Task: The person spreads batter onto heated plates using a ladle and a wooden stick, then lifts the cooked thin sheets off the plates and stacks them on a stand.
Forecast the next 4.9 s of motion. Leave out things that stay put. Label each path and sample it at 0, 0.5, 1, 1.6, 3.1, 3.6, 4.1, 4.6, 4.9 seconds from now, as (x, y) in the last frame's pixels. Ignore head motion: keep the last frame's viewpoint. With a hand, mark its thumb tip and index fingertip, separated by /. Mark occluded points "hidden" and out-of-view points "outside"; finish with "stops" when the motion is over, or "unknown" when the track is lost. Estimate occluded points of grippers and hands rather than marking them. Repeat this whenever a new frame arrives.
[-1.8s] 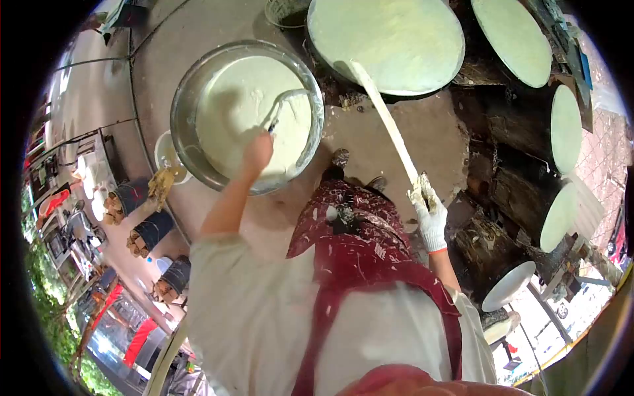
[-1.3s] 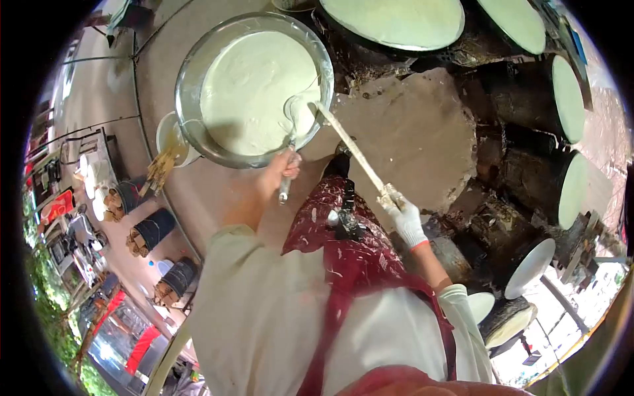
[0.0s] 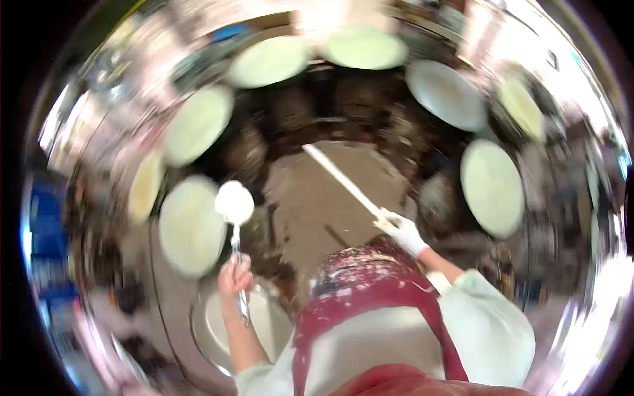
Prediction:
metal ladle: (236, 238) (457, 92) (470, 99) (442, 36) (409, 60) (392, 66) (418, 63) (414, 91) (409, 48)
long flat wooden stick: (352, 188) (481, 160) (481, 119) (471, 99) (467, 88) (454, 93) (473, 98) (465, 105) (441, 79)
left hand: (233, 256)/(245, 262) (448, 95)/(450, 105) (471, 105)/(468, 107) (440, 47)/(441, 48) (409, 68)/(408, 69) (392, 74)/(391, 75) (415, 69)/(409, 67) (402, 92)/(400, 90) (402, 54)/(401, 56)
right hand: (382, 227)/(382, 217) (474, 194)/(476, 192) (473, 136)/(479, 142) (461, 109)/(460, 115) (477, 107)/(473, 110) (475, 115)/(471, 115) (486, 112)/(483, 114) (478, 120)/(473, 125) (429, 87)/(424, 91)

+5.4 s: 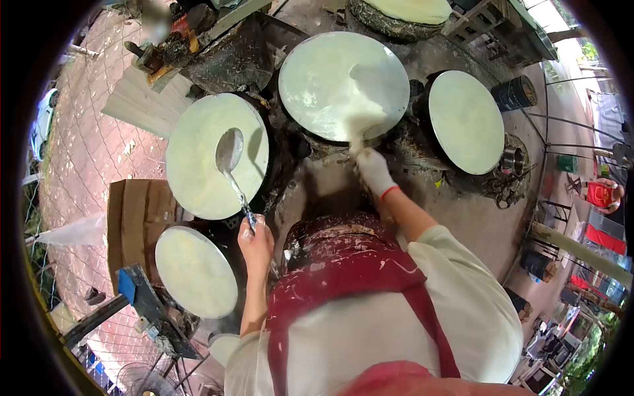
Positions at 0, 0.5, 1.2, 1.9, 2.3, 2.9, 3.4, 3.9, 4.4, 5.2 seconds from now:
metal ladle: (241, 195) (296, 184) (318, 174) (347, 157) (349, 98) (361, 108) (349, 105) (288, 317) outside outside
long flat wooden stick: (355, 124) (364, 134) (384, 52) (417, 96) (413, 101) (403, 120) (394, 118) (323, 223) (279, 325) (294, 364)
left hand: (260, 216)/(263, 220) (319, 202)/(321, 204) (340, 192)/(342, 194) (364, 175)/(366, 178) (359, 108)/(359, 112) (369, 112)/(366, 114) (344, 129)/(361, 129) (296, 325)/(307, 321) outside outside
right hand: (358, 153)/(358, 158) (396, 156)/(402, 159) (411, 81)/(418, 71) (430, 123)/(424, 119) (429, 125)/(423, 123) (408, 149)/(404, 146) (409, 140)/(405, 134) (377, 223)/(368, 205) (301, 308)/(283, 307) (278, 348)/(265, 362)

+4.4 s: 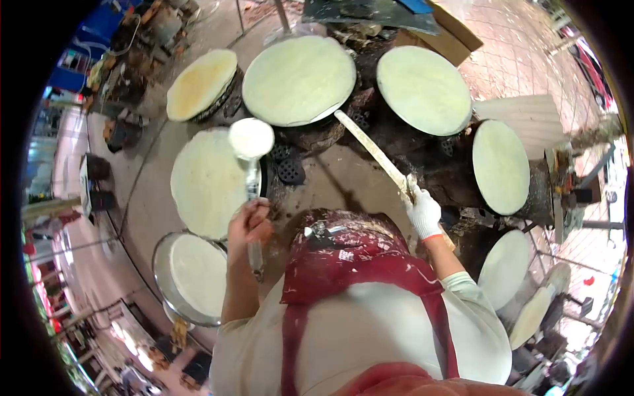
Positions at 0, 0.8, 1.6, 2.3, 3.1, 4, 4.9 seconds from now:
metal ladle: (253, 183) (218, 270) (228, 325) (208, 349) (197, 328) (172, 284) (200, 265)
long flat wooden stick: (381, 160) (304, 144) (194, 60) (186, 244) (134, 209) (225, 51) (230, 236)
thin round cooked sheet: (299, 80) (299, 80) (242, 58) (209, 180) (188, 173) hidden hidden
thin round cooked sheet: (211, 183) (211, 183) (211, 183) (211, 183) (185, 179) (200, 86) (198, 88)
left hand: (249, 201)/(262, 204) (227, 292)/(229, 280) (236, 342)/(237, 339) (215, 359)/(213, 354) (202, 338)/(201, 334) (174, 296)/(174, 294) (204, 277)/(206, 278)
right hand: (407, 199)/(412, 181) (345, 140)/(327, 109) (231, 44)/(220, 38) (205, 232)/(197, 224) (143, 182)/(144, 181) (219, 67)/(227, 65) (260, 269)/(260, 253)

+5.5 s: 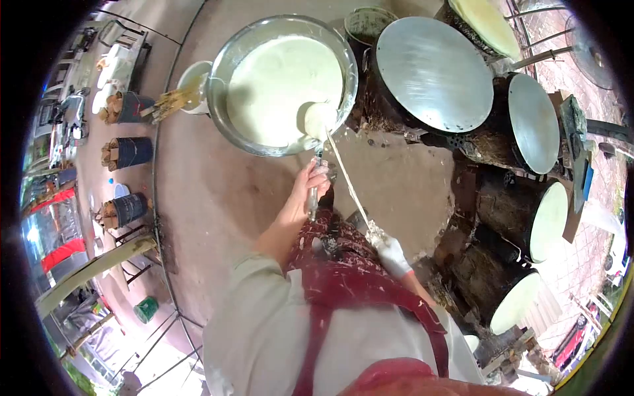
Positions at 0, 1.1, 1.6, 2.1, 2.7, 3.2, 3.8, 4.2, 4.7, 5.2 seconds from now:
metal ladle: (318, 155) (415, 33) (460, 67) (419, 33) (365, 55) (383, 78) (379, 113) (373, 101) (395, 97) (402, 94)
long flat wooden stick: (349, 183) (472, 125) (488, 92) (486, 84) (456, 63) (462, 63) (450, 60) (448, 61) (451, 74) (455, 91)
left hand: (313, 157)/(320, 164) (407, 31)/(416, 43) (464, 75)/(459, 81) (422, 54)/(421, 62) (374, 73)/(375, 81) (397, 95)/(398, 102) (393, 126)/(396, 133) (387, 113)/(387, 120) (395, 112)/(386, 109) (410, 108)/(402, 112)
right hand: (372, 238)/(369, 232) (464, 185)/(469, 174) (489, 133)/(496, 126) (489, 119)/(484, 117) (469, 100)/(464, 101) (490, 99)/(485, 93) (485, 90)/(477, 87) (486, 84)/(475, 79) (489, 95)/(478, 91) (457, 125)/(449, 130)

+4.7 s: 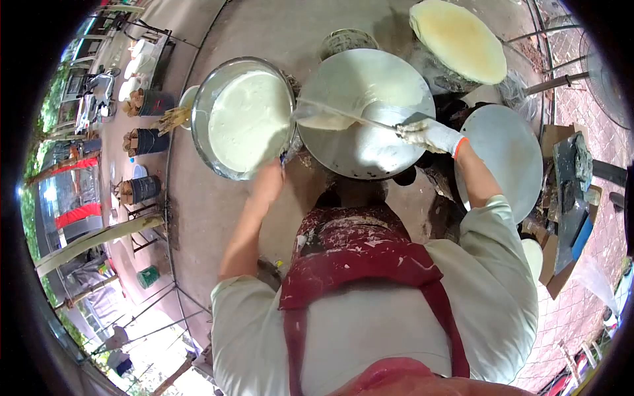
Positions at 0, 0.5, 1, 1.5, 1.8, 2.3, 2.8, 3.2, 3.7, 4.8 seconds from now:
metal ladle: (287, 153) (258, 166) (205, 193) (237, 206) (251, 213) (262, 211) (271, 206) (341, 115) (321, 146) (509, 164)
long flat wooden stick: (362, 120) (338, 147) (349, 163) (376, 163) (406, 152) (411, 99) (416, 164) (411, 169) (386, 155) (499, 213)
left hand: (282, 169)/(278, 165) (260, 179)/(261, 179) (212, 202)/(215, 204) (246, 217)/(250, 219) (263, 227)/(266, 229) (272, 223)/(275, 226) (283, 219)/(283, 223) (351, 121)/(344, 129) (326, 153)/(321, 158) (499, 168)/(492, 179)
right hand: (408, 141)/(400, 135) (332, 183)/(331, 185) (337, 182)/(337, 189) (376, 188)/(380, 190) (414, 182)/(419, 185) (433, 136)/(449, 124) (413, 200)/(413, 191) (418, 203)/(418, 194) (380, 198)/(386, 191) (470, 259)/(478, 251)

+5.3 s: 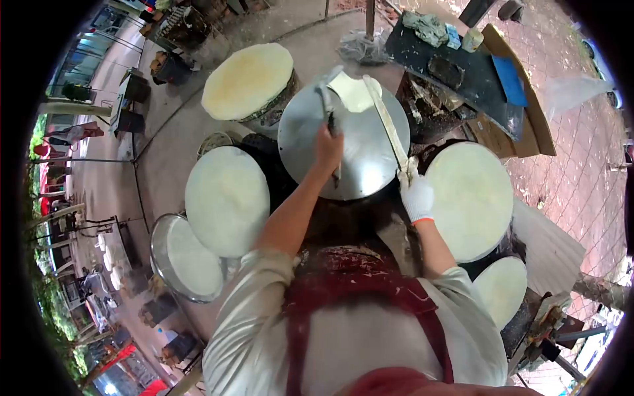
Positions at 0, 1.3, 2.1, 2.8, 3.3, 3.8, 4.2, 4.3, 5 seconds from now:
metal ladle: (330, 119) (237, 216) (256, 198) (292, 217) (212, 215) (205, 247) (221, 252) (224, 251) (258, 247)
long flat wooden stick: (389, 129) (343, 120) (332, 126) (351, 171) (278, 170) (318, 184) (334, 192) (333, 195) (393, 148)
left hand: (341, 128)/(335, 133) (254, 228)/(256, 233) (266, 205)/(266, 211) (289, 238)/(283, 238) (222, 232)/(224, 233) (215, 259)/(217, 259) (232, 262)/(235, 264) (235, 262)/(238, 264) (271, 260)/(274, 260)
right hand: (401, 175)/(411, 163) (385, 151)/(383, 149) (384, 135)/(373, 127) (402, 177)/(394, 171) (279, 194)/(280, 198) (317, 204)/(321, 211) (349, 211)/(356, 214) (353, 220)/(362, 221) (408, 178)/(411, 181)

